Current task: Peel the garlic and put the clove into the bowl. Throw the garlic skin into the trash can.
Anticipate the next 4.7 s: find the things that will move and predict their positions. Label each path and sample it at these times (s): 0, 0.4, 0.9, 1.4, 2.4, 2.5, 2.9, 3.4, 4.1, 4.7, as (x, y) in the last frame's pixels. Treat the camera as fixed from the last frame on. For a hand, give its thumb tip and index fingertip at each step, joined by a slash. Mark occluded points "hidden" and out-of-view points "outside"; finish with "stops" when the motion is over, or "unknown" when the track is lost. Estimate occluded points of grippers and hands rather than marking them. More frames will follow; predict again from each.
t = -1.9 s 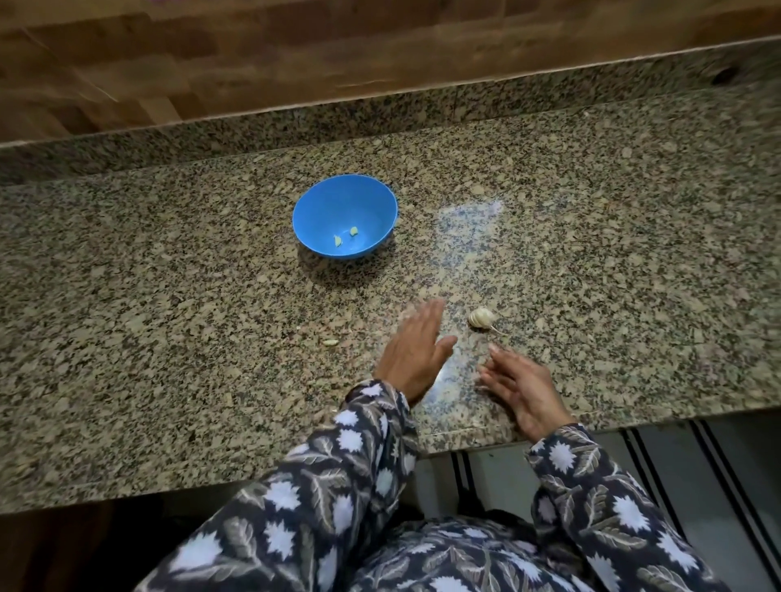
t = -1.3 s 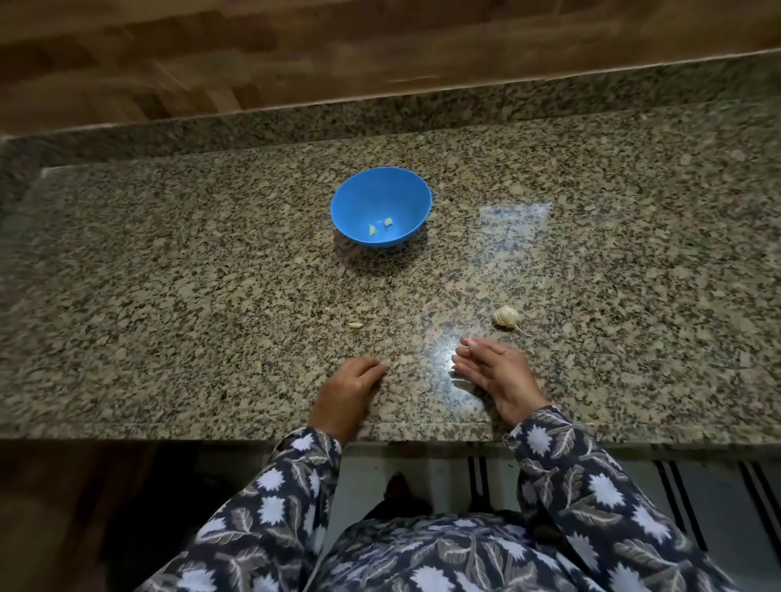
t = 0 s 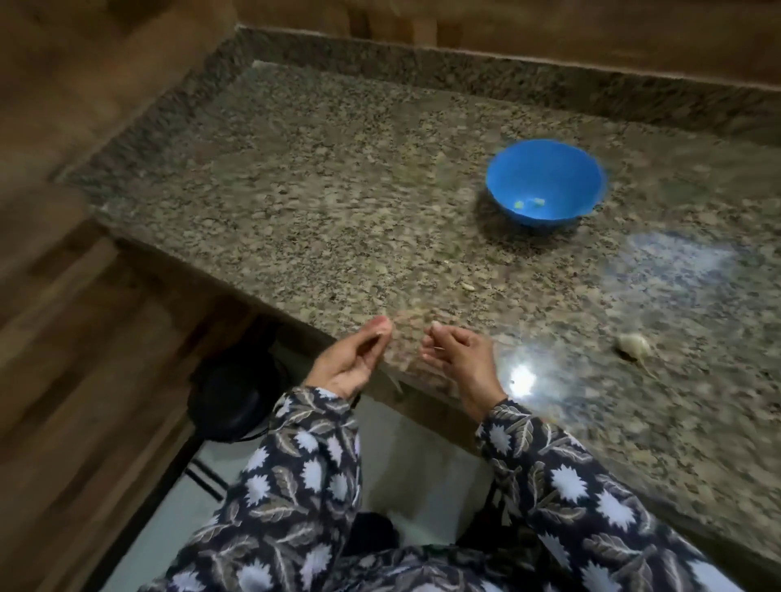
garlic bulb: (632, 345) hidden hidden hidden hidden hidden hidden hidden (637, 344) (608, 296)
garlic skin scraps: (381, 331) (108, 411) (59, 451) (172, 416) (200, 377) (185, 366) hidden hidden hidden hidden
left hand: (383, 328)/(389, 321) (114, 409)/(103, 398) (53, 442)/(70, 429) (161, 415)/(173, 411) (204, 373)/(204, 369) (189, 364)/(186, 358) (218, 398)/(225, 399) (195, 307)/(208, 305) (481, 269)/(494, 260) (569, 241)/(577, 227)
right hand: (432, 328)/(422, 332) (187, 366)/(177, 375) (137, 368)/(136, 373) (187, 381)/(188, 384) unknown

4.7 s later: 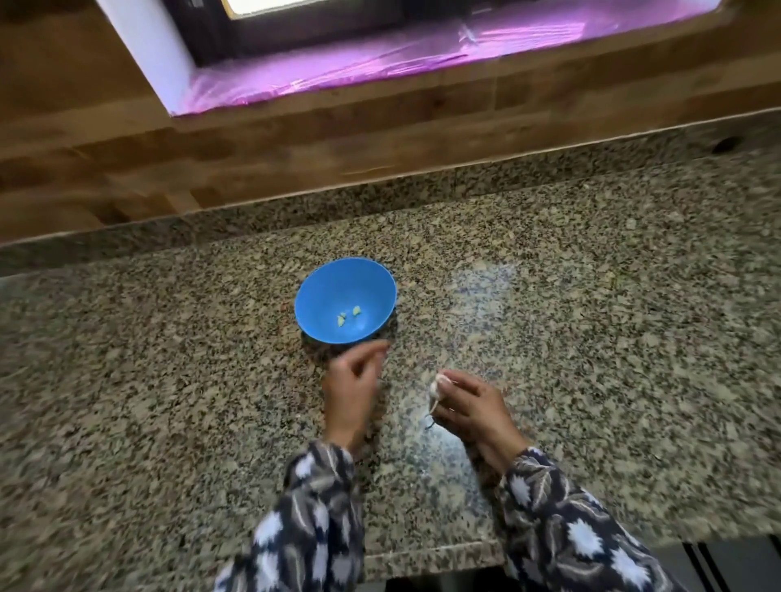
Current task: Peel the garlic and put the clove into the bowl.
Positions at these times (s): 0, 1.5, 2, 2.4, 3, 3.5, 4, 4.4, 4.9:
garlic bulb: (441, 386) (421, 407) (436, 405) (473, 399) (472, 406) stops
small garlic clove: hidden hidden (416, 403) (412, 406) (406, 411) (401, 414) (399, 427) stops
left hand: (384, 355)/(385, 338) (420, 405)/(422, 405) (413, 402)/(421, 403) (384, 418)/(383, 410) (394, 406)/(396, 408) (397, 409)/(398, 406) (397, 426)/(404, 434) (395, 424)/(400, 424) (400, 433)/(405, 439)
right hand: (437, 383)/(433, 375) (423, 411)/(416, 390) (438, 407)/(428, 387) (468, 397)/(465, 378) (410, 433)/(414, 392) (411, 415)/(404, 399) (401, 420)/(399, 426) (404, 432)/(401, 445) (418, 421)/(424, 415)

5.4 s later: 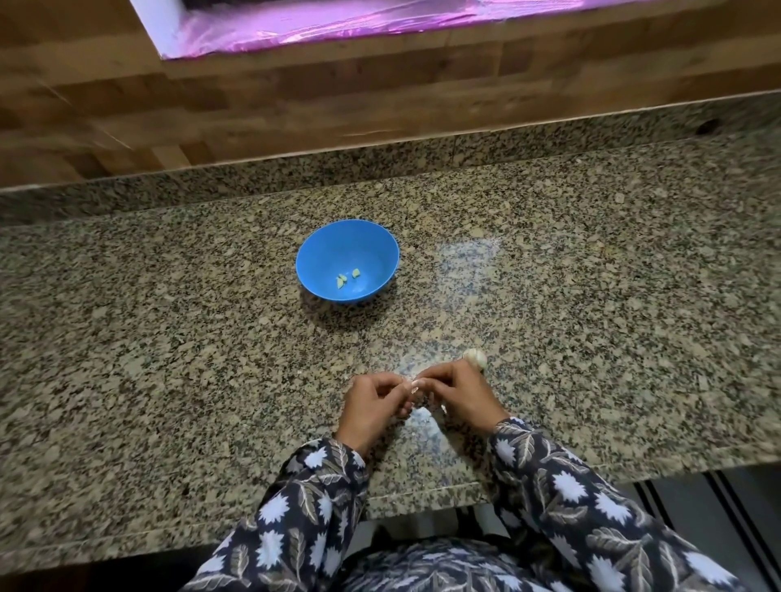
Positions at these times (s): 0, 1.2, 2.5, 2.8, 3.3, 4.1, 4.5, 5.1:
small garlic clove: (412, 385) (417, 381) (415, 384) (410, 379) (423, 380) (421, 380) (388, 382) (397, 387)
left hand: (411, 387)/(415, 391) (412, 377)/(415, 383) (411, 386)/(402, 370) (404, 379)/(396, 367) (404, 388)/(398, 369) (330, 374)/(319, 356) (385, 388)/(373, 365) (396, 392)/(383, 370)
right hand: (414, 383)/(409, 381) (414, 378)/(413, 372) (416, 390)/(415, 378) (422, 377)/(417, 361) (424, 385)/(420, 375) (422, 381)/(423, 381) (386, 385)/(384, 365) (400, 386)/(392, 378)

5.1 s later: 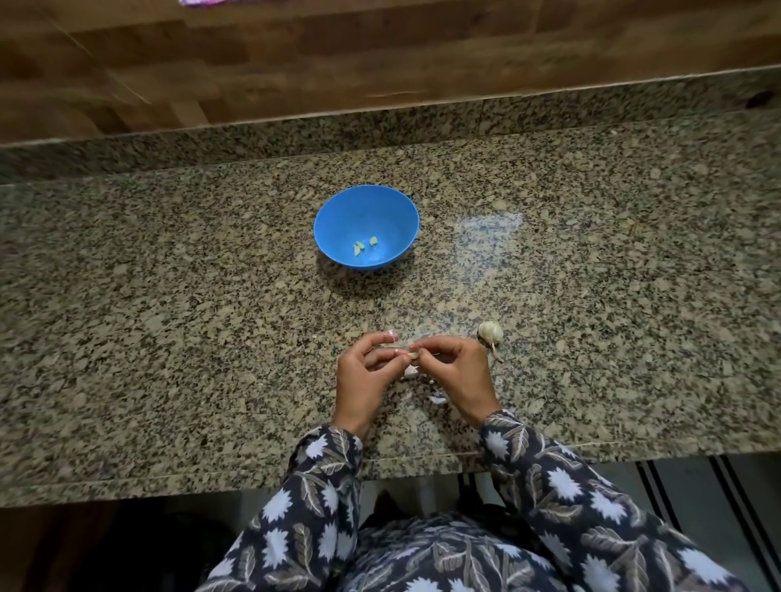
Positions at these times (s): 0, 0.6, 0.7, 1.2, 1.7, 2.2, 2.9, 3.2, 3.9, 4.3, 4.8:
left hand: (411, 359)/(399, 337) (409, 355)/(397, 338) (409, 354)/(399, 336) (413, 357)/(411, 334) (402, 352)/(393, 340) (417, 356)/(409, 341) (418, 354)/(417, 346) (417, 358)/(416, 348) (414, 361)/(412, 347) (415, 359)/(414, 346) (416, 363)/(416, 352)

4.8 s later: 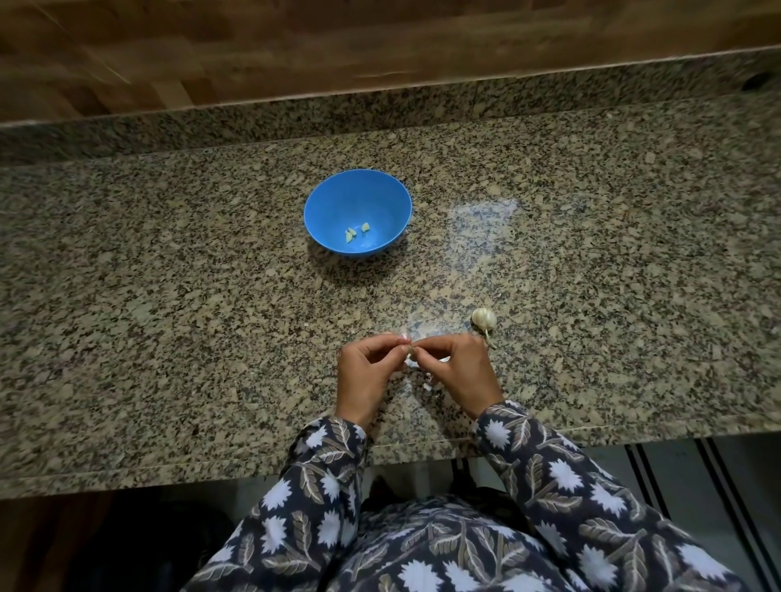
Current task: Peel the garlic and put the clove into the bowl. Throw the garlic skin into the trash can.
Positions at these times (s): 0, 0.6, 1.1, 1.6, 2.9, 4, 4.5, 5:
small garlic clove: (411, 347) (412, 347) (331, 322) (321, 330) (321, 330) hidden hidden hidden
black trash can lid: hidden hidden hidden hidden (139, 571) (139, 571) (139, 571) (113, 584)
left hand: (409, 351)/(409, 340) (408, 350)/(409, 339) (334, 329)/(332, 320) (367, 362)/(352, 331) (344, 425)/(348, 414) outside outside outside
right hand: (410, 348)/(411, 339) (416, 345)/(411, 344) (427, 340)/(428, 345) (449, 345)/(447, 347) (384, 373)/(385, 373) outside outside (122, 578)/(132, 573)

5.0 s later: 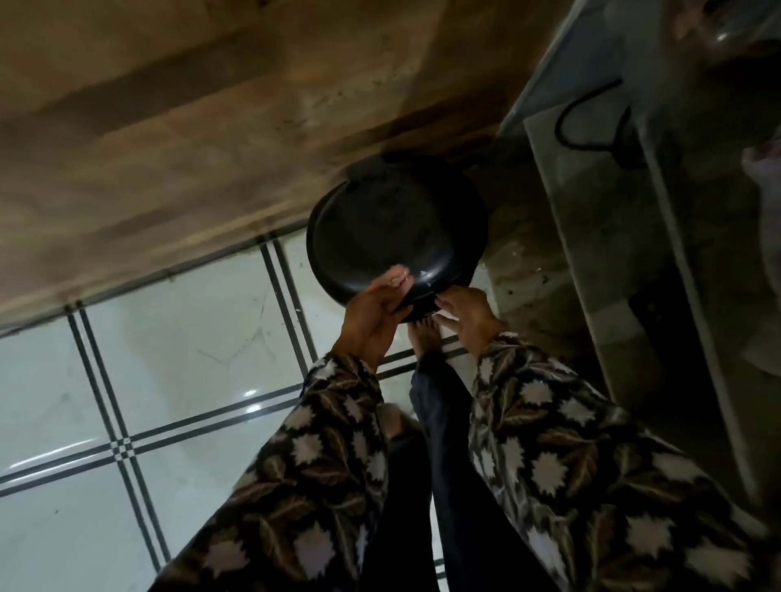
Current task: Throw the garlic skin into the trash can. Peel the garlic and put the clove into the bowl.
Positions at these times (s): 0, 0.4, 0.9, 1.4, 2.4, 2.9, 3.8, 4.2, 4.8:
black trash can lid: (393, 237) (387, 222) (384, 205) (384, 205) (384, 205) (384, 205) hidden hidden hidden
garlic skin scraps: (398, 280) (393, 313) hidden hidden hidden hidden hidden hidden hidden
left hand: (402, 296)/(407, 270) (393, 327)/(409, 303) (389, 294)/(389, 275) (396, 291)/(401, 260) (722, 544)/(734, 525) unknown
right hand: (439, 294)/(436, 288) (429, 265)/(419, 252) (432, 247)/(421, 243) (444, 269)/(417, 281) outside unknown

